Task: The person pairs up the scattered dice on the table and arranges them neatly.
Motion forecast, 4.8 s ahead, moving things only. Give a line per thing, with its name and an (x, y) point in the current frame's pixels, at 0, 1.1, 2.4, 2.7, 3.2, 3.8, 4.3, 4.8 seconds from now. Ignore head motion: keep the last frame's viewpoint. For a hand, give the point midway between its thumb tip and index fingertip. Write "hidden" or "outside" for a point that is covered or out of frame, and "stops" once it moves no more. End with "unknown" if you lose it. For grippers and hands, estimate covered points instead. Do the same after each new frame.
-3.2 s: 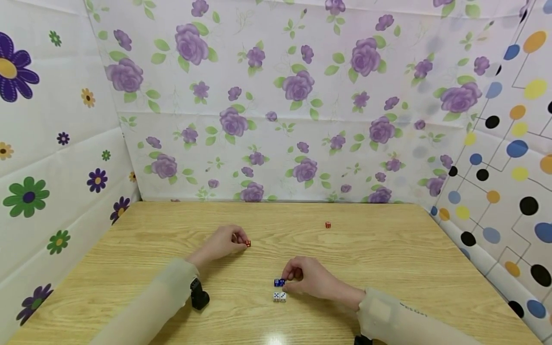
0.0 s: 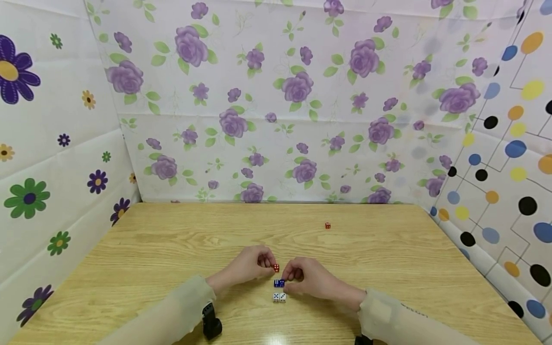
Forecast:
red die: (328, 226) hidden (326, 230) (318, 236) (304, 250) (290, 261) (284, 268) (281, 270)
right hand: (280, 282) (317, 222) (322, 229) (316, 235) (301, 249) (287, 260) (282, 266) (280, 268)

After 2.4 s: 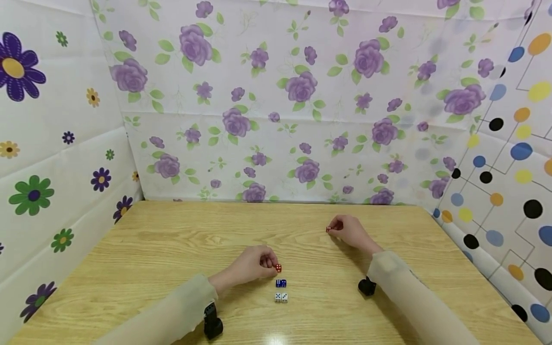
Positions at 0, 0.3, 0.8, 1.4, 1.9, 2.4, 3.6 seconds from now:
red die: (329, 230) (321, 236) (306, 250) (292, 261) (286, 268) (284, 270) hidden
right hand: (324, 229) (318, 236) (303, 250) (290, 260) (284, 266) (282, 268) unknown

